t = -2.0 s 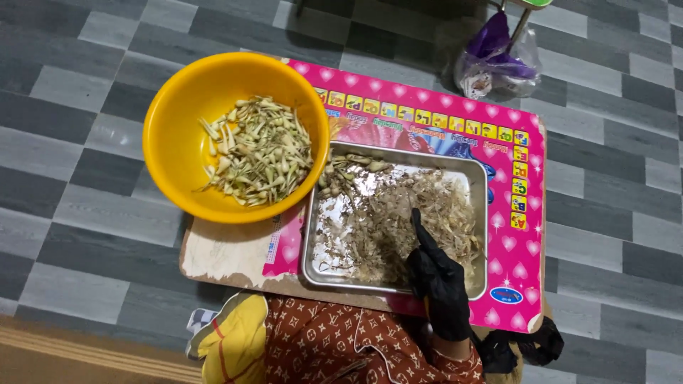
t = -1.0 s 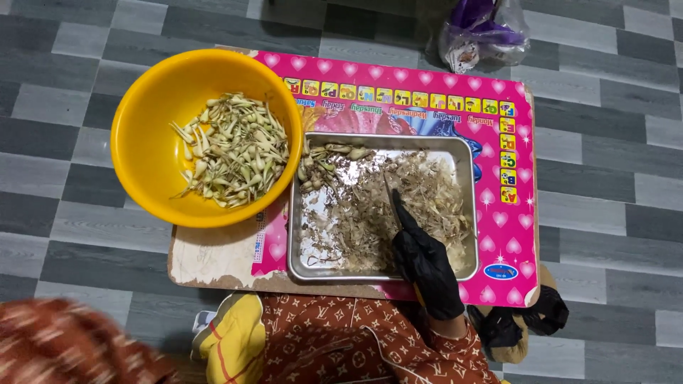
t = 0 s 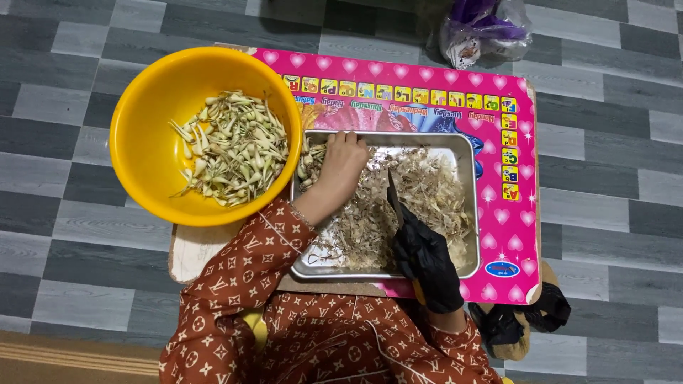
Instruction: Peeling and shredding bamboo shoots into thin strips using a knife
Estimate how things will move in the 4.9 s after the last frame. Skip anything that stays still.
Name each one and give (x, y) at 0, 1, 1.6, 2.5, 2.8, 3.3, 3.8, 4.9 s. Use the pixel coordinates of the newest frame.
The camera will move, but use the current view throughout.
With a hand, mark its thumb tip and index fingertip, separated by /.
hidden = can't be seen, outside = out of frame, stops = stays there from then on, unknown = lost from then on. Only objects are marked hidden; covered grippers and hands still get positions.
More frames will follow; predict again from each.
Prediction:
yellow-handled knife: (397, 211) (391, 240) (394, 242) (394, 242) (394, 238) (394, 235) (394, 234) (401, 239)
small pale shoot: (363, 151) (373, 223) (374, 223) (372, 215) (378, 221) (381, 226) (383, 229) (376, 222)
left hand: (356, 156)/(359, 155) (374, 233)/(372, 213) (371, 223)/(373, 203) (372, 227)/(375, 198) (378, 235)/(380, 212) (380, 239)/(383, 214) (379, 239)/(384, 212) (372, 232)/(380, 221)
right hand: (407, 230)/(393, 207) (394, 255)/(386, 223) (394, 256)/(384, 228) (399, 256)/(391, 219) (397, 256)/(397, 221) (399, 253)/(389, 222) stops

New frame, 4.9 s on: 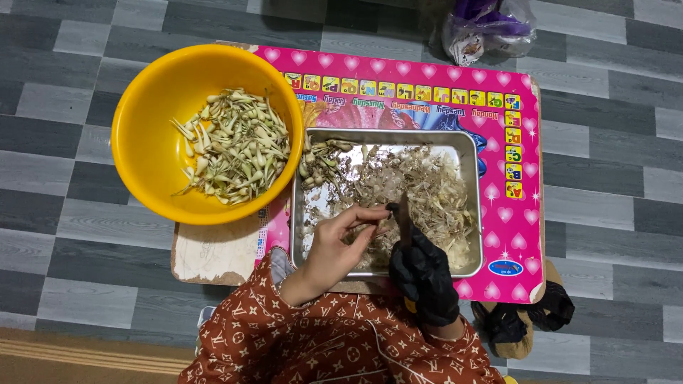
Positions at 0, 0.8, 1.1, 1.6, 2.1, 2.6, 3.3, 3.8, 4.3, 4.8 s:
yellow-handled knife: (406, 237) (425, 235) (400, 237) (398, 246) (392, 239) (398, 236) (413, 234) (415, 228) stops
small pale shoot: (381, 220) (378, 222) (389, 229) (390, 237) stops
left hand: (376, 230)/(384, 219) (372, 229)/(383, 214) (379, 240)/(389, 224) (387, 251)/(391, 224) (387, 252)/(392, 210) (379, 253)/(387, 220) (386, 256)/(393, 223) (385, 254)/(393, 225) stops
right hand: (407, 248)/(398, 221) (437, 247)/(402, 204) (407, 253)/(403, 206) (406, 253)/(399, 218) (399, 254)/(394, 226) (404, 253)/(396, 222) (412, 246)/(399, 215) (418, 238)/(402, 209) (424, 240)/(408, 222) (426, 244)/(403, 213)

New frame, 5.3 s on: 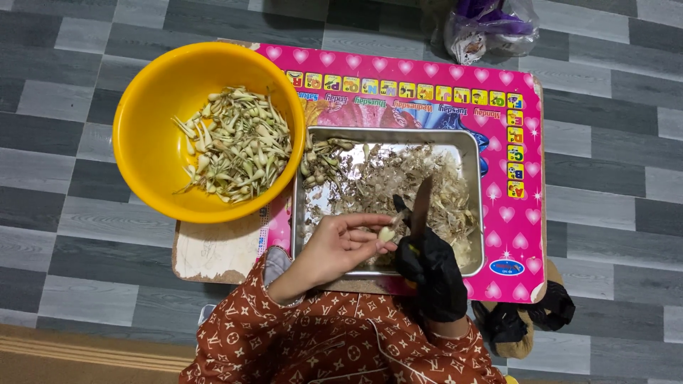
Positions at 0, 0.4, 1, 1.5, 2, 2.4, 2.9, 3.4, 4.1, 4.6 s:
yellow-handled knife: (417, 226) (396, 233) (384, 241) (373, 224) (419, 222) (397, 235) (387, 242) (401, 235) (391, 236) (379, 231)
left hand: (380, 251)/(393, 223) (379, 256)/(387, 226) (373, 254)/(380, 224) (380, 248)/(382, 236) (381, 236)/(385, 215) (379, 234)/(378, 211) (380, 241)/(376, 216) (377, 234)/(383, 213) (377, 243)/(384, 219) (379, 245)/(379, 238)
right hand: (413, 253)/(402, 222) (401, 258)/(396, 225) (392, 259)/(386, 236) (394, 252)/(390, 221) (421, 240)/(411, 218) (407, 262)/(401, 230) (392, 262)/(393, 216) (406, 255)/(389, 224) (397, 260)/(388, 233) (397, 257)/(388, 223)

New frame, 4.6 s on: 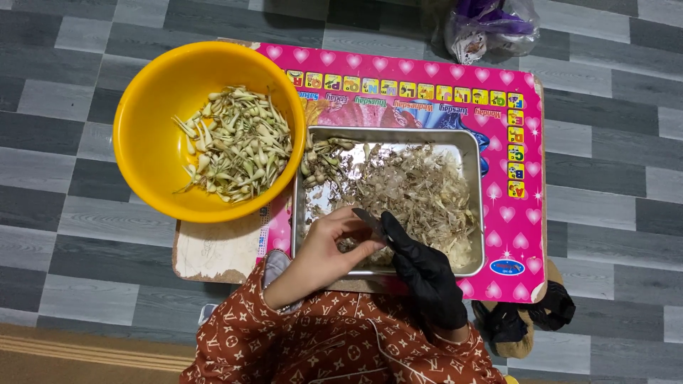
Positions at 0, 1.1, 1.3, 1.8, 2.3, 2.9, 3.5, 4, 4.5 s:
yellow-handled knife: (379, 230) (393, 223) (387, 228) (406, 245) (416, 256) (392, 245) (388, 250) (388, 248) (385, 238)
small pale shoot: (383, 240) (372, 225) (370, 230) (383, 246) (386, 251) (377, 227) (381, 233) (382, 236) (379, 229)
left hand: (379, 245)/(379, 238) (372, 232)/(376, 217) (367, 231)/(379, 227) (379, 254)/(373, 274) (390, 258)/(393, 261) (375, 229)/(382, 218) (379, 238)/(385, 224) (378, 238)/(386, 226) (376, 241)/(386, 216)
right hand: (397, 257)/(388, 223) (397, 247)/(395, 208) (389, 248)/(389, 206) (392, 249)/(391, 227) (412, 244)/(398, 217) (401, 266)/(390, 218) (394, 266)/(391, 222) (395, 265)/(392, 227) (395, 257)/(394, 222)

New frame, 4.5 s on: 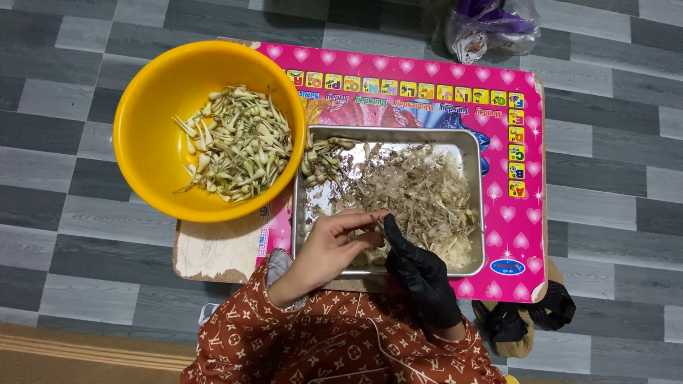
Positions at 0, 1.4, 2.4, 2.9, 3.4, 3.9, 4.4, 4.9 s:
yellow-handled knife: (385, 238) (384, 227) (380, 244) (383, 253) (395, 241) (387, 246) (387, 237) (408, 237)
small pale shoot: (380, 229) (382, 239) (377, 232) (378, 238) (380, 237) (381, 235) (378, 244) (375, 235)
left hand: (377, 241)/(386, 216) (383, 247)/(380, 239) (376, 241)/(386, 219) (377, 247)/(387, 222) (379, 241)/(388, 220) (377, 244)/(388, 222) (372, 248)/(385, 235) (371, 236)/(386, 217)
right hand: (396, 257)/(395, 221) (404, 254)/(400, 221) (396, 269)/(385, 231) (396, 272)/(387, 238) (402, 265)/(393, 227) (398, 266)/(394, 224) (404, 262)/(394, 231) (408, 257)/(406, 218)

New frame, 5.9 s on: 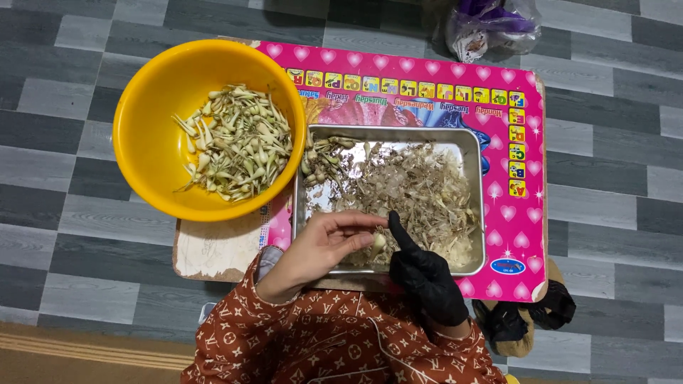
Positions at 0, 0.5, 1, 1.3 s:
yellow-handled knife: (397, 243) (376, 234) (394, 235) (384, 247)
right hand: (399, 267)/(393, 219) (395, 259)/(390, 225) (400, 253)/(395, 213) (395, 265)/(395, 215)

